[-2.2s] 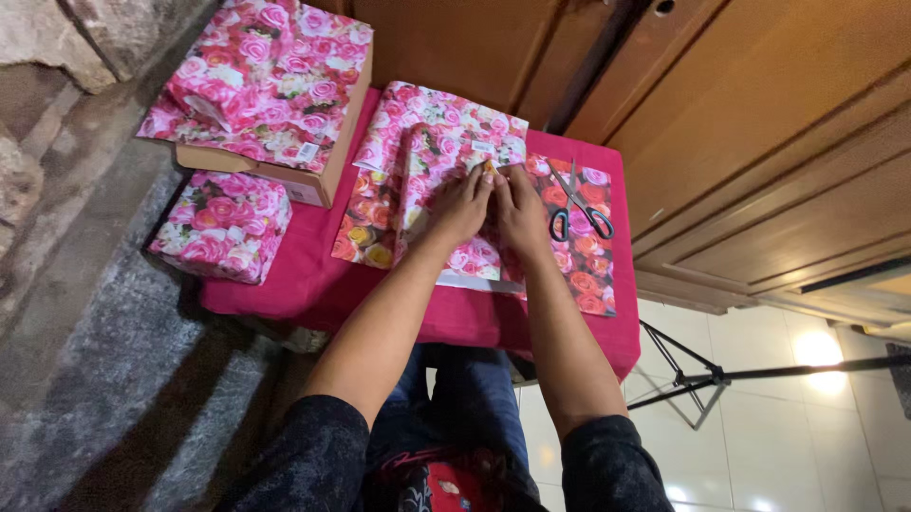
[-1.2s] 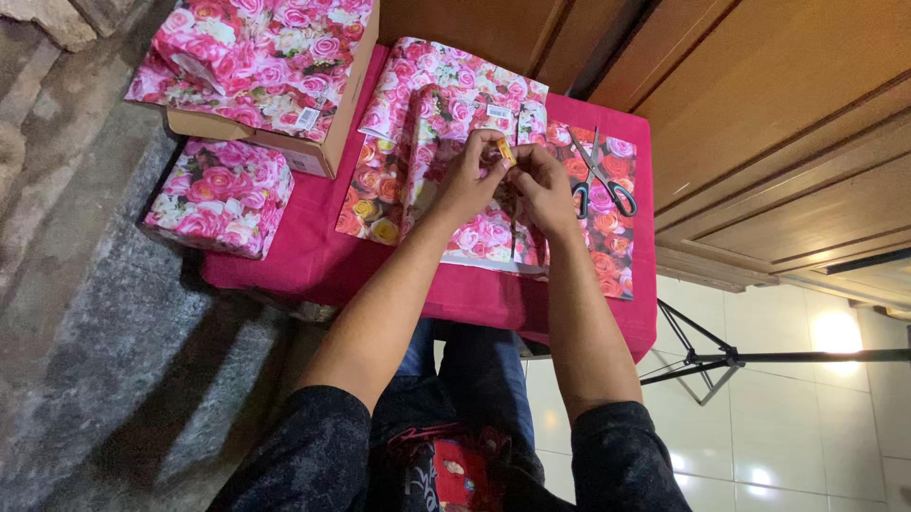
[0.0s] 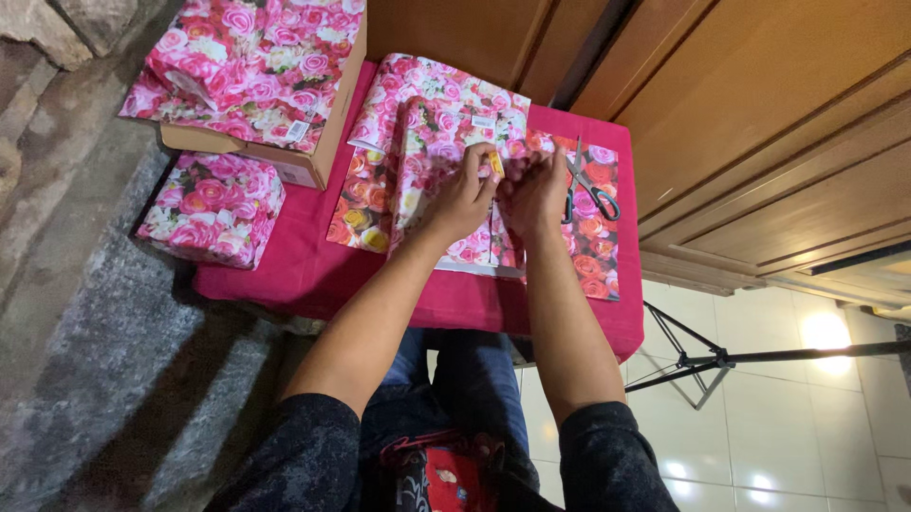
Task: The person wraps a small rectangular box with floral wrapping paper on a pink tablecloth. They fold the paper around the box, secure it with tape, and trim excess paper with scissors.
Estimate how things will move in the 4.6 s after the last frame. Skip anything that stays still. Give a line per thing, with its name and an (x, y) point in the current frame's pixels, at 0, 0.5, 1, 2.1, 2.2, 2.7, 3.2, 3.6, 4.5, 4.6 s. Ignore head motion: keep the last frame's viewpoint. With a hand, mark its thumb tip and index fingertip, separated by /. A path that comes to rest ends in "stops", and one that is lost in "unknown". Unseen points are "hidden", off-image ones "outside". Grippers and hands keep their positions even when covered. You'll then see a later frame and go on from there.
small yellow tape roll: (494, 165) (496, 176) (505, 180) (503, 180) (501, 181) (497, 179) (502, 181) (524, 175) (567, 179) (567, 161)
pink floral wrapping paper sheet: (453, 185) (458, 189) (463, 184) (455, 183) (450, 184) (452, 184) (390, 167) stops
left hand: (495, 176)/(488, 151) (496, 187)/(491, 160) (497, 194)/(499, 160) (493, 182)/(499, 169) (491, 182)/(496, 169) (489, 181)/(494, 161) (491, 184)/(502, 165) (516, 176)/(525, 147) (557, 198)/(573, 155) (553, 202)/(555, 132)
right hand: (564, 148)/(536, 162) (515, 174)/(509, 170) (513, 183)/(508, 181) (513, 188)/(506, 183) (514, 187)/(506, 185) (509, 185)/(500, 185) (515, 188)/(507, 192) (532, 187)/(524, 183) (564, 185)/(554, 189) (565, 182)/(556, 183)

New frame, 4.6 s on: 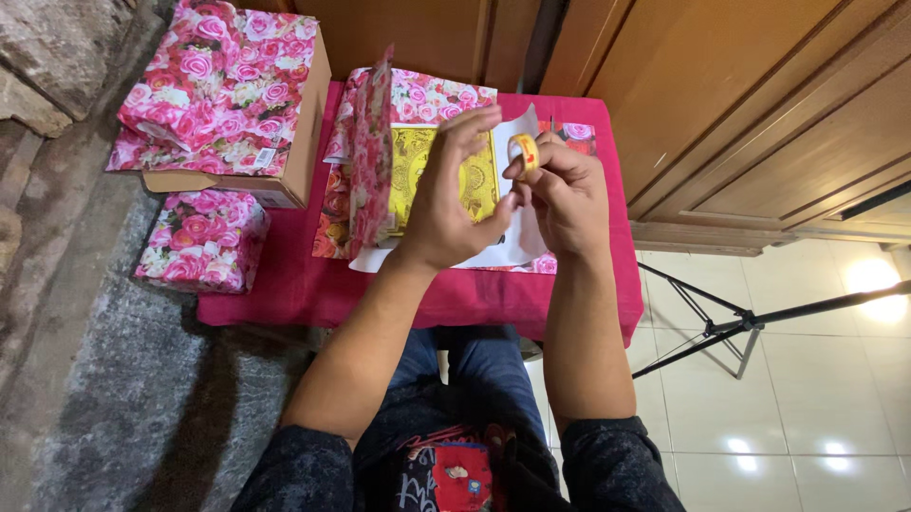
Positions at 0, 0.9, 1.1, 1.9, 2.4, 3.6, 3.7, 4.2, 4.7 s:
small yellow tape roll: (524, 152) (519, 161) (512, 166) (504, 160) (503, 163) (484, 155) (484, 156) (500, 154) (498, 163)
left hand: (511, 195)/(496, 126) (517, 184)/(506, 140) (516, 184)/(516, 142) (508, 160)/(502, 141) (509, 164)/(500, 146) (504, 156)/(488, 145) (503, 158)/(487, 145) (480, 153)/(478, 145) (468, 165)/(480, 159)
right hand: (525, 173)/(517, 175) (530, 179)/(518, 173) (519, 179)/(513, 177) (516, 177)/(507, 175) (515, 178)/(508, 176) (517, 161)/(521, 159) (520, 160)/(520, 161) (542, 153)/(530, 162) (540, 144)/(534, 149)

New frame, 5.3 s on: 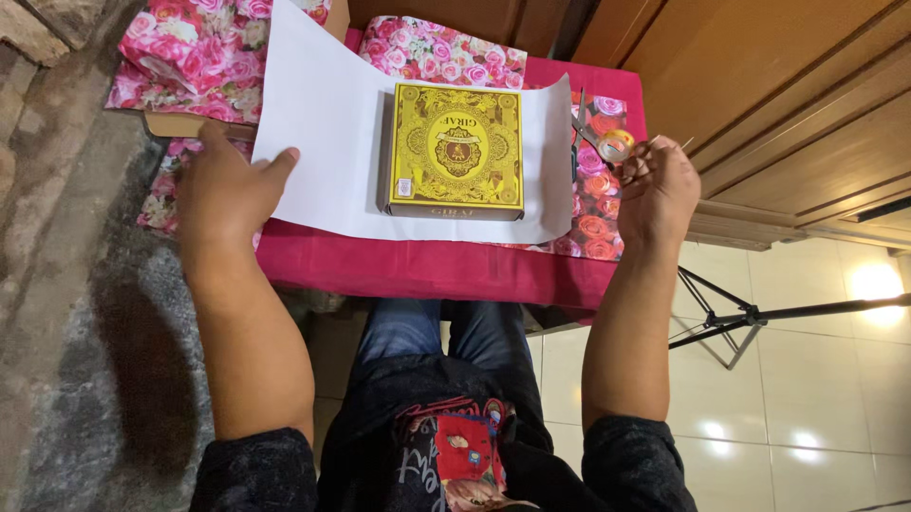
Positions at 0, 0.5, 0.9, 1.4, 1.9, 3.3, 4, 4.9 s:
small yellow tape roll: (616, 146) (605, 176) (594, 179) (589, 172) (588, 155) (566, 181) (572, 157) (578, 145)
pink floral wrapping paper sheet: (367, 142) (422, 160) (465, 141) (471, 147) (479, 147) (481, 152) (475, 152) (477, 158)
left hand: (291, 162)/(213, 133) (411, 147)/(409, 140) (480, 175)/(478, 174) (485, 175)/(440, 108) (477, 169)/(445, 122) (541, 154)/(525, 138) (501, 233)/(525, 154) (545, 199)/(541, 181)
right hand: (663, 142)/(653, 146) (641, 168)/(637, 175) (630, 170)/(627, 179) (624, 161)/(620, 167) (614, 157)/(609, 164) (590, 163)/(590, 166) (593, 151)/(587, 159) (592, 155)/(586, 159)

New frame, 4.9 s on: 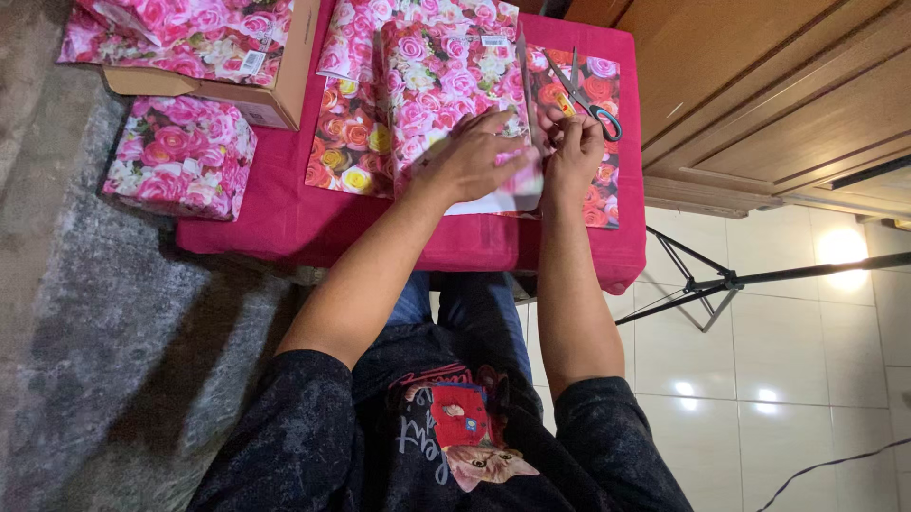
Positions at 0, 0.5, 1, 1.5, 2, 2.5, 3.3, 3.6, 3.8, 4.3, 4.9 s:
small yellow tape roll: (562, 105) (560, 97) (554, 95) (554, 96) (557, 100) (551, 105) (541, 106) (543, 106) (541, 105) (542, 108) (550, 152)
left hand: (529, 161)/(525, 143) (502, 199)/(519, 134) (512, 167)/(522, 139) (513, 164)/(527, 128) (515, 125)/(512, 94) (529, 151)/(492, 115) (514, 126)/(507, 121) (495, 131)/(513, 113) (504, 144)/(524, 123) (511, 152)/(515, 144) (509, 154)/(514, 150)
right hand: (576, 116)/(571, 121) (572, 110)/(567, 117) (564, 110)/(558, 116) (567, 108)/(559, 114) (570, 110)/(562, 116) (562, 116)/(556, 117) (548, 116)/(542, 119) (549, 114)/(543, 120) (549, 115)/(543, 119) (554, 118)/(546, 122) (558, 165)/(555, 171)

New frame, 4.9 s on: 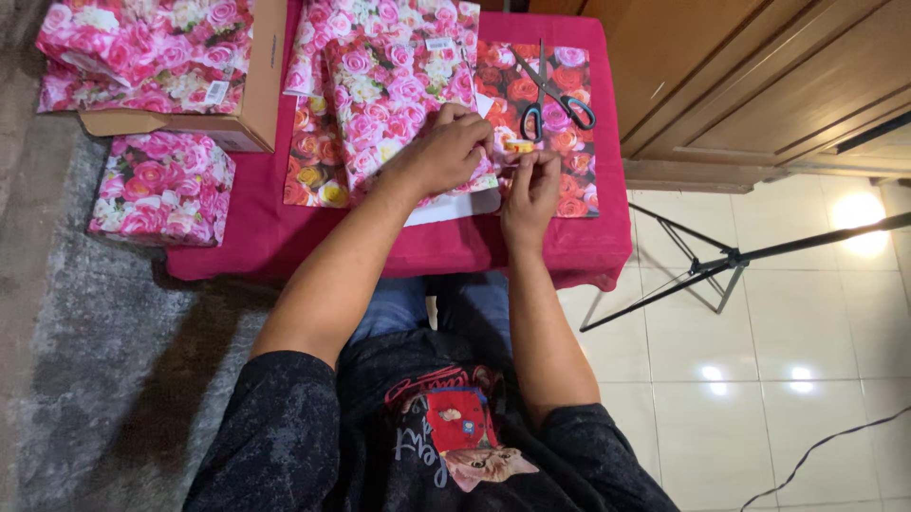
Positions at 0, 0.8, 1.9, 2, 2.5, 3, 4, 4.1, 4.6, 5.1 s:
small yellow tape roll: (518, 145) (520, 158) (525, 134) (526, 135) (538, 145) hidden hidden hidden (539, 145) (539, 145)
pink floral wrapping paper sheet: (410, 125) (407, 119) (407, 123) (407, 124) (408, 123) (407, 125) (412, 104) (415, 110) (425, 115) (405, 127)
left hand: (478, 152)/(482, 147) (475, 156)/(482, 151) (477, 158)/(482, 155) (477, 159)/(482, 156) (478, 160)/(482, 155) (478, 156)/(472, 103) (372, 99)/(353, 83) (382, 97)/(374, 101) (416, 95)/(374, 57) (435, 146)/(434, 104)
right hand: (527, 158)/(525, 163) (536, 154)/(532, 163) (555, 133)/(555, 131) (554, 136)/(558, 130) (584, 131)/(562, 134) (488, 116)/(485, 122) (498, 121)/(489, 118) (497, 131)/(493, 116) (452, 168)/(475, 160) (433, 178)/(446, 159)

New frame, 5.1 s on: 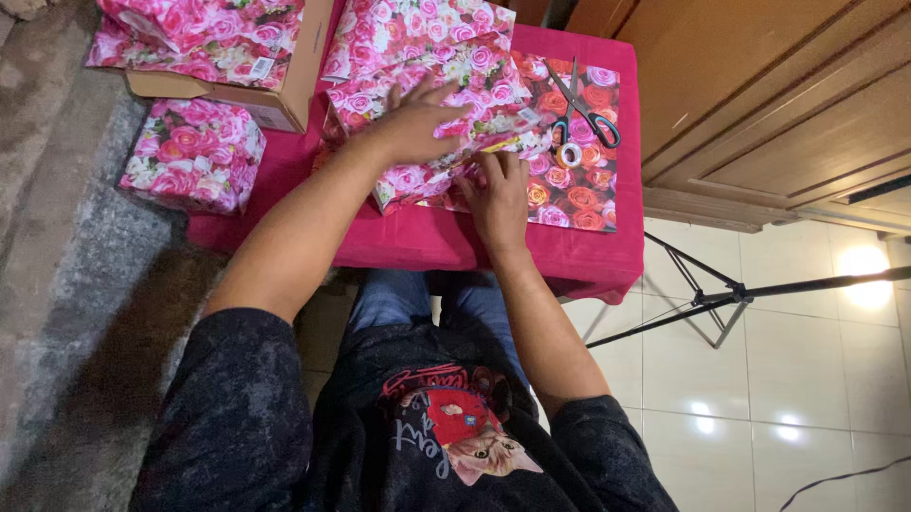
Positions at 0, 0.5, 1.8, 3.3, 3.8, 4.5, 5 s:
pink floral wrapping paper sheet: (438, 125) (434, 130) (429, 114) (437, 111) (435, 107) stops
left hand: (465, 147)/(468, 107) (443, 169)/(440, 159) (437, 174)/(447, 160) (393, 197)/(401, 177) (380, 182)/(366, 180) (353, 170)/(348, 154) (417, 167)/(425, 154)
right hand: (460, 178)/(475, 160) (456, 183)/(460, 170) (475, 155)/(478, 116) (503, 170)/(483, 151) (502, 168)/(482, 150) stops

